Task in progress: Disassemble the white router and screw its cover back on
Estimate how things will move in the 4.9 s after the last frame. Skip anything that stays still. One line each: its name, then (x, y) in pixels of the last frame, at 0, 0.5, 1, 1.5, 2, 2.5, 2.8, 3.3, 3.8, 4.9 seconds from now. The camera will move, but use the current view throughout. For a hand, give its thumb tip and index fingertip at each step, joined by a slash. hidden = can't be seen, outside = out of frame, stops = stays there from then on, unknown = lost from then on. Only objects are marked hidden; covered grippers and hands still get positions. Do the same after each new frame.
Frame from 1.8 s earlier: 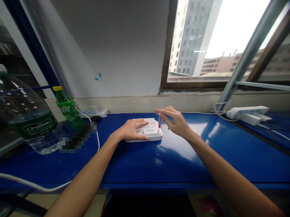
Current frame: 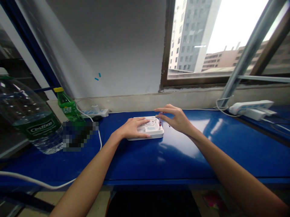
right hand: (158, 115)/(154, 111) (159, 114)/(153, 110) (159, 114)/(153, 108) (157, 117)/(151, 111) (157, 119)/(152, 110) (155, 120)/(152, 111) stops

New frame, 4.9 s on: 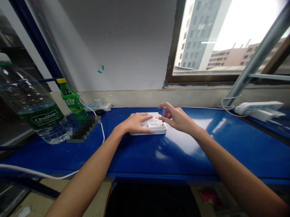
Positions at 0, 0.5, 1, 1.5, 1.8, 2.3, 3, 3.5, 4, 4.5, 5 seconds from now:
purple-handled screwdriver: (164, 115) (164, 116) (165, 115) (164, 116) (163, 115) (165, 113) (174, 111) (175, 111) (181, 104) (172, 107) (180, 106)
left hand: (153, 133)/(153, 116) (153, 133)/(154, 116) (153, 133)/(153, 116) (153, 133)/(154, 117) (154, 133)/(154, 116) (154, 132)/(153, 116) (155, 130)/(153, 116) (154, 130)/(153, 116) (156, 120)/(152, 115) (161, 121)/(161, 121) (156, 122)/(157, 116)
right hand: (160, 117)/(159, 109) (161, 118)/(158, 114) (160, 115)/(160, 110) (162, 120)/(159, 113) (161, 119)/(160, 114) (161, 117)/(158, 102) (174, 114)/(170, 108) (169, 113)/(174, 109) (172, 105)/(180, 101) (167, 107)/(173, 104) (175, 109)/(177, 105)

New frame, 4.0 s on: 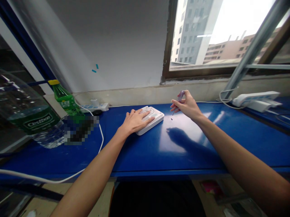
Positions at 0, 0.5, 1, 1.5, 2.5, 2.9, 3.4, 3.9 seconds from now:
white router: (146, 119) (144, 120) (145, 120) (145, 119) (148, 120) (152, 121) stops
purple-handled screwdriver: (179, 99) (170, 103) (178, 102) (181, 105) (176, 104) (173, 105) (169, 108) (163, 112)
small black screw: (172, 119) (172, 119) (172, 119) (172, 119) (167, 119) (164, 124) (162, 125) hidden
left hand: (154, 118)/(151, 112) (160, 118)/(160, 118) (155, 119)/(155, 113) (155, 120)/(155, 116) (146, 113)/(146, 115) (154, 132)/(155, 118) (154, 132)/(155, 118) (154, 132)/(152, 115)
right hand: (170, 100)/(178, 96) (164, 103)/(170, 100) (173, 104)/(175, 101) (178, 110)/(177, 107) (168, 104)/(170, 100) (166, 105)/(166, 102) (162, 111)/(162, 106) (156, 113)/(157, 107)

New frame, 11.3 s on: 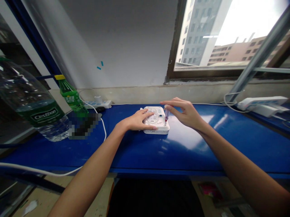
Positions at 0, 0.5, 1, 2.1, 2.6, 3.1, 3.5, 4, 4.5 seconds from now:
right hand: (166, 108)/(160, 104) (165, 108)/(159, 102) (166, 107)/(160, 104) (163, 111)/(160, 106) (162, 112)/(160, 107) (162, 110)/(160, 109) (165, 110)/(159, 106) (165, 113)/(158, 104) (165, 114)/(158, 105)

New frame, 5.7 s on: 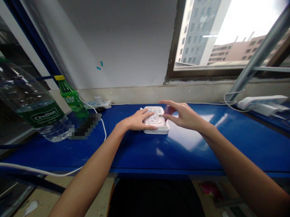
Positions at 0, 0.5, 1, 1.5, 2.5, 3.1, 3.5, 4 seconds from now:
white router: (155, 121) (155, 121) (155, 121) (155, 121) (154, 121) (152, 118) (152, 120) (150, 120)
purple-handled screwdriver: (167, 113) (168, 113) (168, 114) (167, 115) (168, 110) (175, 108) (176, 108) (185, 113)
right hand: (163, 115)/(158, 104) (164, 117)/(161, 109) (165, 118)/(160, 111) (165, 119)/(164, 114) (162, 115)/(164, 103) (172, 109)/(172, 102) (173, 109)/(175, 105) (180, 117)/(180, 116)

